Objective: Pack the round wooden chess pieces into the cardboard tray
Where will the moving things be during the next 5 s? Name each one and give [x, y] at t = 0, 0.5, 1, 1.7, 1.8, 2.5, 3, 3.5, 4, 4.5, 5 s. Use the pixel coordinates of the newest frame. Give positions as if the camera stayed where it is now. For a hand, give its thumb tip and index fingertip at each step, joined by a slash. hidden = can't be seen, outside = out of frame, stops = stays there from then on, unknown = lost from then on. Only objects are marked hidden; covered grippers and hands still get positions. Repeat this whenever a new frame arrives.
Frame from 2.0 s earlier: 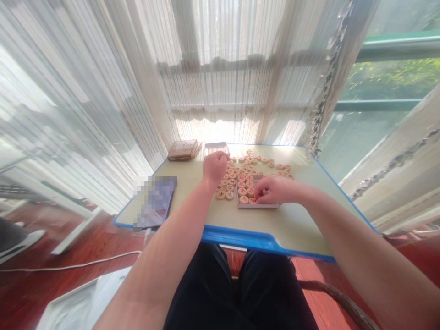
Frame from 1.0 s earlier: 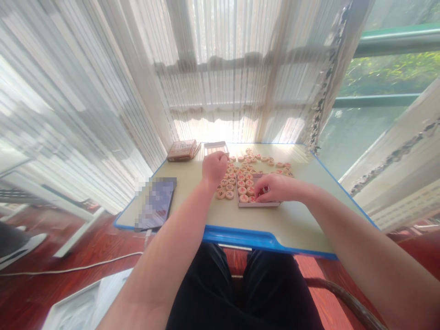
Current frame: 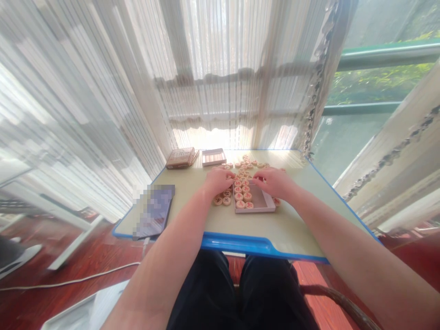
round wooden chess piece with red character: [249, 205] [249, 205] [249, 205] [249, 205] [249, 205] [249, 205] [249, 205] [249, 205] [249, 205] [251, 198] [250, 196]
round wooden chess piece with red character: hidden hidden hidden hidden hidden [232, 171] [240, 176] [245, 177] [246, 180] [255, 194] [255, 198]
left hand: [230, 179]/[235, 176] [233, 177]/[234, 176] [231, 176]/[233, 175] [233, 178]/[231, 178] [232, 178]/[230, 177] [234, 172]/[237, 168] [244, 177]/[244, 172] [245, 178]/[249, 173] [247, 179]/[247, 180] [237, 167]/[239, 172] [241, 169]/[241, 175]
right hand: [254, 179]/[254, 182] [260, 179]/[253, 181] [260, 177]/[255, 179] [262, 176]/[256, 178] [262, 176]/[256, 178] [260, 175]/[258, 175] [250, 180]/[245, 174] [247, 182]/[246, 177] [248, 183]/[247, 177] [254, 203]/[253, 196] [253, 201]/[255, 198]

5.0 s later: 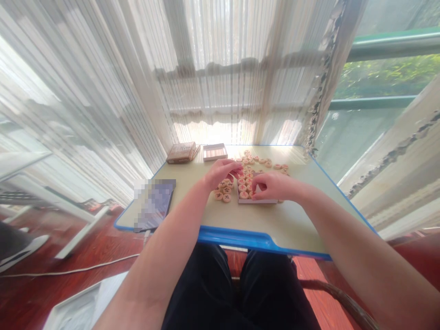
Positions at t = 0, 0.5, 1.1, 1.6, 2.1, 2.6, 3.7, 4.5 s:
round wooden chess piece with red character: [256, 193] [253, 195] [253, 194] [253, 194] [252, 195] [252, 194] [248, 199] [248, 199]
left hand: [243, 165]/[242, 170] [242, 165]/[241, 170] [242, 166]/[242, 171] [243, 167]/[242, 172] [245, 188]/[240, 193] [243, 187]/[231, 189] [241, 188]/[234, 193] [222, 166]/[226, 168]
right hand: [254, 197]/[256, 193] [261, 195]/[260, 196] [262, 195]/[261, 197] [263, 194]/[261, 195] [259, 193]/[254, 195] [258, 194]/[255, 196] [260, 182]/[258, 183] [266, 174]/[262, 173]

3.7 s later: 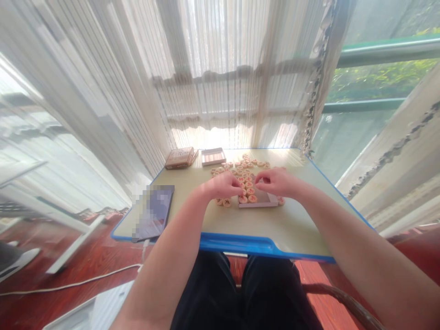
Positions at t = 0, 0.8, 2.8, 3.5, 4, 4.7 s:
round wooden chess piece: hidden hidden hidden [221, 172] [230, 166] [246, 176]
left hand: [241, 192]/[234, 197] [221, 170]/[225, 172] [209, 167]/[212, 166] [222, 172]/[221, 171] [235, 165]/[233, 161] [250, 174]/[251, 168]
right hand: [260, 185]/[257, 186] [265, 177]/[261, 176] [261, 176]/[255, 179] [263, 172]/[257, 174] [257, 172]/[250, 171] [249, 179]/[244, 173]

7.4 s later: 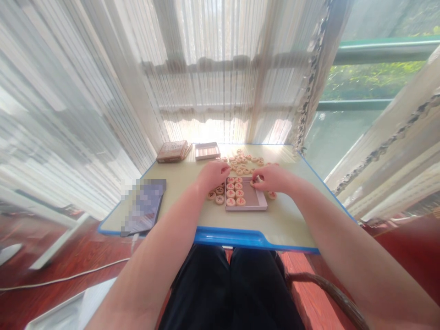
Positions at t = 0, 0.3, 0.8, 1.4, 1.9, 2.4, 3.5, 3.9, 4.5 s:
left hand: [229, 170]/[229, 174] [229, 170]/[227, 176] [225, 171]/[229, 173] [225, 171]/[229, 174] [224, 169]/[228, 170] [222, 167]/[226, 167] [210, 165]/[217, 158] [211, 162]/[209, 161] [222, 180]/[220, 170]
right hand: [254, 185]/[254, 183] [255, 185]/[256, 184] [254, 183]/[253, 181] [254, 179]/[253, 177] [268, 164]/[267, 158] [260, 166]/[258, 162] [267, 169]/[269, 167] [260, 169]/[264, 164] [259, 164]/[258, 165]

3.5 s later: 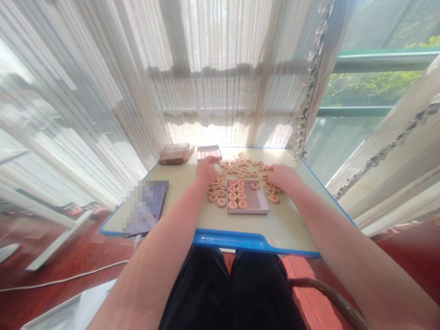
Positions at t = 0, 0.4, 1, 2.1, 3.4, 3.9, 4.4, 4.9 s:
round wooden chess piece with dark character: hidden hidden hidden hidden hidden [223, 171] [219, 176] [239, 172]
left hand: [212, 167]/[219, 161] [213, 164]/[211, 163] [223, 182]/[222, 172] [221, 186]/[223, 184] unknown
right hand: [269, 172]/[271, 170] [262, 172]/[265, 167] [260, 167]/[259, 168] [258, 167]/[257, 172] [250, 173]/[245, 173] [250, 174]/[245, 173] [249, 174]/[245, 175] [244, 178]/[241, 168]

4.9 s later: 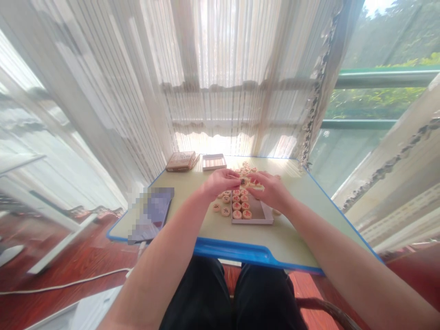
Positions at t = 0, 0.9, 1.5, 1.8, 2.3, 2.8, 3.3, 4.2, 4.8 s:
round wooden chess piece with dark character: [243, 182] [258, 202] stops
left hand: [243, 181]/[240, 178] [230, 174]/[227, 167] [235, 177]/[236, 173] [234, 176]/[235, 175] [235, 176]/[235, 177] [235, 177]/[236, 178] [234, 176]/[235, 178] [224, 200]/[221, 199] [225, 197]/[217, 196]
right hand: [248, 187]/[245, 178] [260, 205]/[258, 204] [261, 207]/[259, 205] [262, 206]/[259, 203] [261, 204]/[259, 200] [262, 201]/[261, 200] [265, 195]/[257, 195] [257, 184]/[251, 177] [256, 180]/[255, 179]

